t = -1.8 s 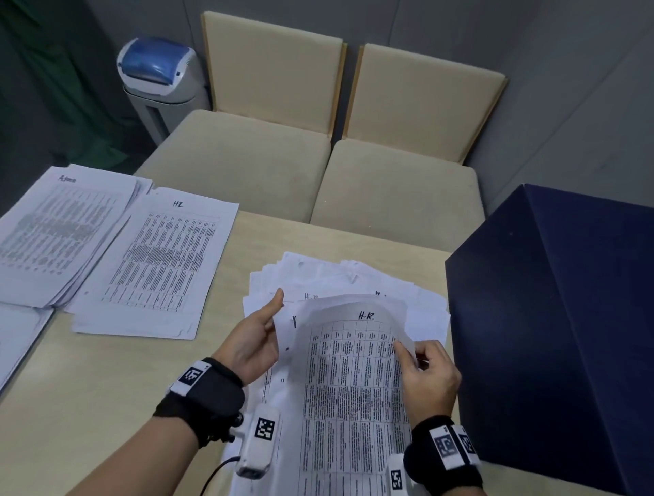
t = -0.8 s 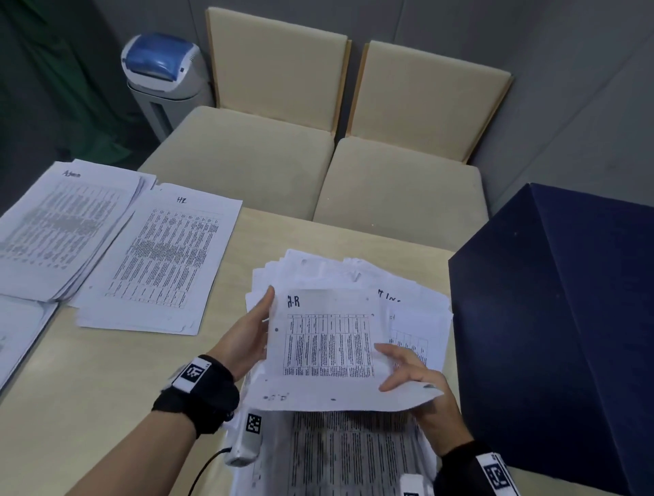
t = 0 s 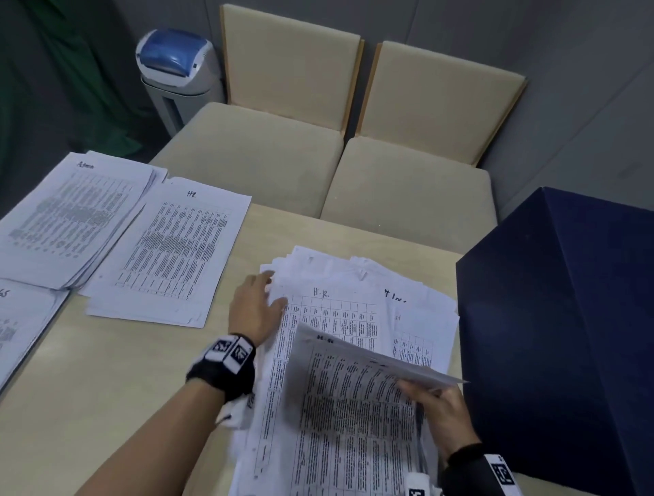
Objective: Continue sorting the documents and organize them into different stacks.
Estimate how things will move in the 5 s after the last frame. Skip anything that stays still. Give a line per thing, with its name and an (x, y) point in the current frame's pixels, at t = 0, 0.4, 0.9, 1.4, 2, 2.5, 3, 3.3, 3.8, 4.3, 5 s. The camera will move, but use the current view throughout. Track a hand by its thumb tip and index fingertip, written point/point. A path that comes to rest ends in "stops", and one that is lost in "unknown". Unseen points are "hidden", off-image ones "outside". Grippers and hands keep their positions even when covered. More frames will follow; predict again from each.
printed sheets labeled HR: (353, 419) (351, 413) (354, 411) (355, 423) (357, 416) (352, 424) (352, 419) (344, 433) (344, 407) (347, 301) (329, 290)
left hand: (284, 299)/(273, 276) (296, 308)/(290, 298) (301, 291)/(288, 300) (288, 294)/(285, 294) (300, 334)/(296, 315) (283, 294)/(272, 281) (292, 284)/(290, 284) (302, 362)/(296, 344) (290, 282)/(299, 302) (295, 308)/(294, 290) (262, 306)/(270, 300)
right hand: (408, 394)/(395, 378) (403, 387)/(398, 370) (394, 381)/(399, 377) (395, 380)/(404, 366) (400, 363)/(400, 369) (391, 385)/(397, 359) (391, 381)/(404, 387) (385, 380)/(395, 384) (379, 353)/(384, 344) (381, 307)/(395, 289) (335, 335)/(350, 326)

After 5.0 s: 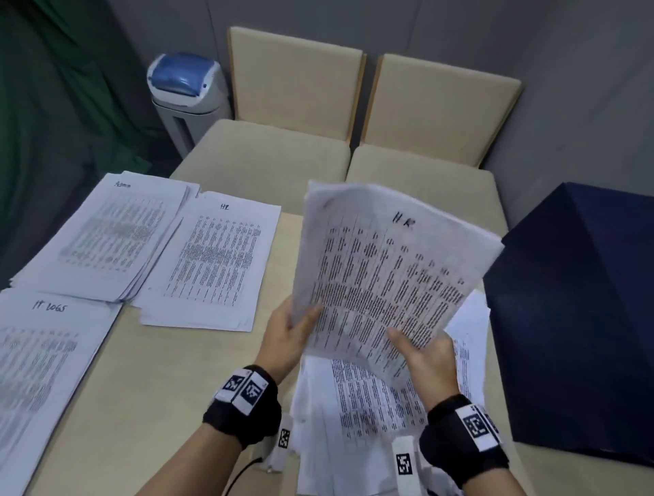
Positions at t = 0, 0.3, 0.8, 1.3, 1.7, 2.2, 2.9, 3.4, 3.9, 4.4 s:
printed sheets labeled HR: (380, 286) (257, 255) (228, 261) (218, 263) stops
printed sheets labeled IT LOGS: (363, 404) (367, 368) (368, 366) (384, 378) (383, 400) (389, 381) (395, 417) (404, 409) (401, 418) (402, 404)
left hand: (320, 304)/(325, 299) (210, 261)/(204, 263) (206, 267)/(183, 250) (318, 325)/(302, 326) (338, 335)/(313, 331) (332, 340)/(316, 332) (322, 333)/(320, 332) (348, 367)/(345, 358) (343, 349)/(297, 337) (328, 343)/(312, 319)
right hand: (390, 327)/(403, 319) (399, 328)/(407, 325) (394, 325)/(416, 322) (438, 346)/(432, 337) (454, 370)/(454, 367) (444, 346)/(456, 334) (450, 379)/(453, 373) (445, 373)/(472, 347) (456, 378)/(459, 372) (457, 355)/(456, 349)

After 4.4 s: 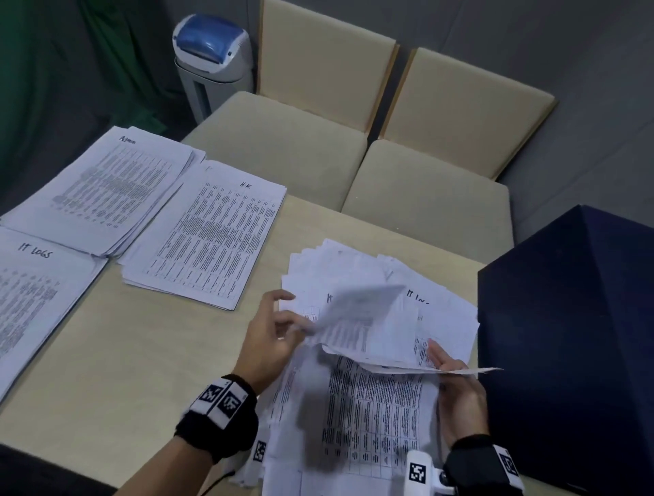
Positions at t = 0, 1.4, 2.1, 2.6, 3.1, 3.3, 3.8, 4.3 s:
printed sheets labeled IT LOGS: (370, 404) (370, 403) (367, 409) (372, 393) (371, 392) (367, 391) (363, 398) (363, 396)
left hand: (306, 331)/(294, 304) (332, 340)/(326, 353) (292, 322)/(273, 336) (296, 323)/(288, 339) (308, 338)/(314, 337) (305, 347)/(308, 342) (302, 316)/(292, 310) (314, 319)/(308, 324)
right hand: (435, 364)/(436, 358) (430, 357)/(433, 359) (435, 363)/(432, 358) (434, 371)/(432, 359) (430, 371)/(427, 362) (421, 360)/(419, 335) (421, 369)/(420, 349) (425, 373)/(429, 366)

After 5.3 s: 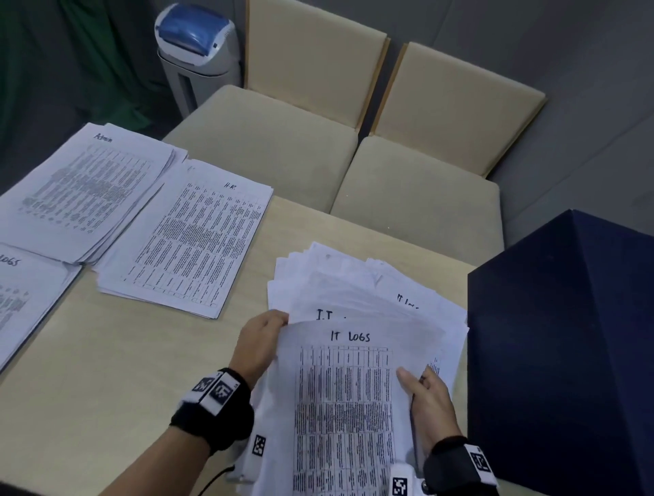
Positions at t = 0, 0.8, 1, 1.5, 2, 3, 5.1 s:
printed sheets labeled IT LOGS: (345, 409) (367, 406) (367, 406) (370, 414) (371, 400) (370, 340) outside
printed sheets labeled ADMIN: hidden hidden hidden (345, 345) (320, 296) (320, 296) (313, 336)
left hand: (284, 320)/(292, 333) (312, 334)/(290, 341) (320, 355)/(295, 346) (309, 308)/(306, 328) (309, 332)/(294, 318) (303, 336)/(296, 310) outside
right hand: (397, 372)/(398, 378) (436, 387)/(441, 383) (432, 379)/(438, 375) (444, 369)/(433, 352) (442, 372)/(442, 379) (394, 362)/(411, 335) (305, 389)/(312, 394)

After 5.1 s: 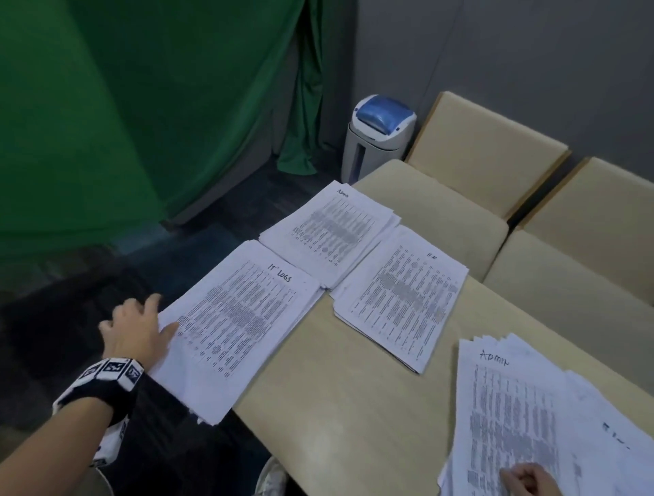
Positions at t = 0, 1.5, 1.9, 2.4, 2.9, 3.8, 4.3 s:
printed sheets labeled IT LOGS: (233, 322) (382, 349) stops
printed sheets labeled ADMIN: (513, 430) (419, 407) (529, 445) outside outside outside outside
left hand: (174, 328)/(154, 306) (397, 363)/(397, 373) (499, 409)/(493, 414) outside (545, 492)/(533, 482) (521, 443)/(489, 424) outside
right hand: (500, 483)/(513, 494) (565, 483)/outside outside outside outside outside outside

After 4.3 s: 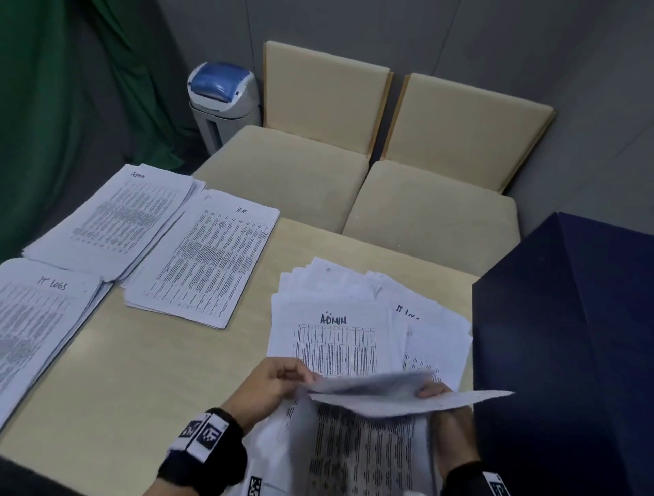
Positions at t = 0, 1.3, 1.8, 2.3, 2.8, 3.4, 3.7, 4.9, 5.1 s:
printed sheets labeled ADMIN: (363, 435) (359, 435) (357, 426) (350, 413) (350, 407) (361, 402) (363, 402) (358, 407) (358, 413)
left hand: (300, 395)/(313, 387) (294, 303)/(285, 311) (303, 335)/(304, 350) (288, 315)/(282, 335) (300, 296)/(291, 320) (300, 341)/(285, 374) (303, 330)/(294, 339) (296, 302)/(293, 310) (306, 294)/(295, 300)
right hand: (419, 398)/(418, 399) (407, 406)/(408, 395) (402, 380)/(410, 389) (393, 387)/(389, 380) (385, 374)/(388, 356) (409, 382)/(410, 374) (415, 382)/(420, 375) (397, 403)/(397, 383) (418, 393)/(404, 389)

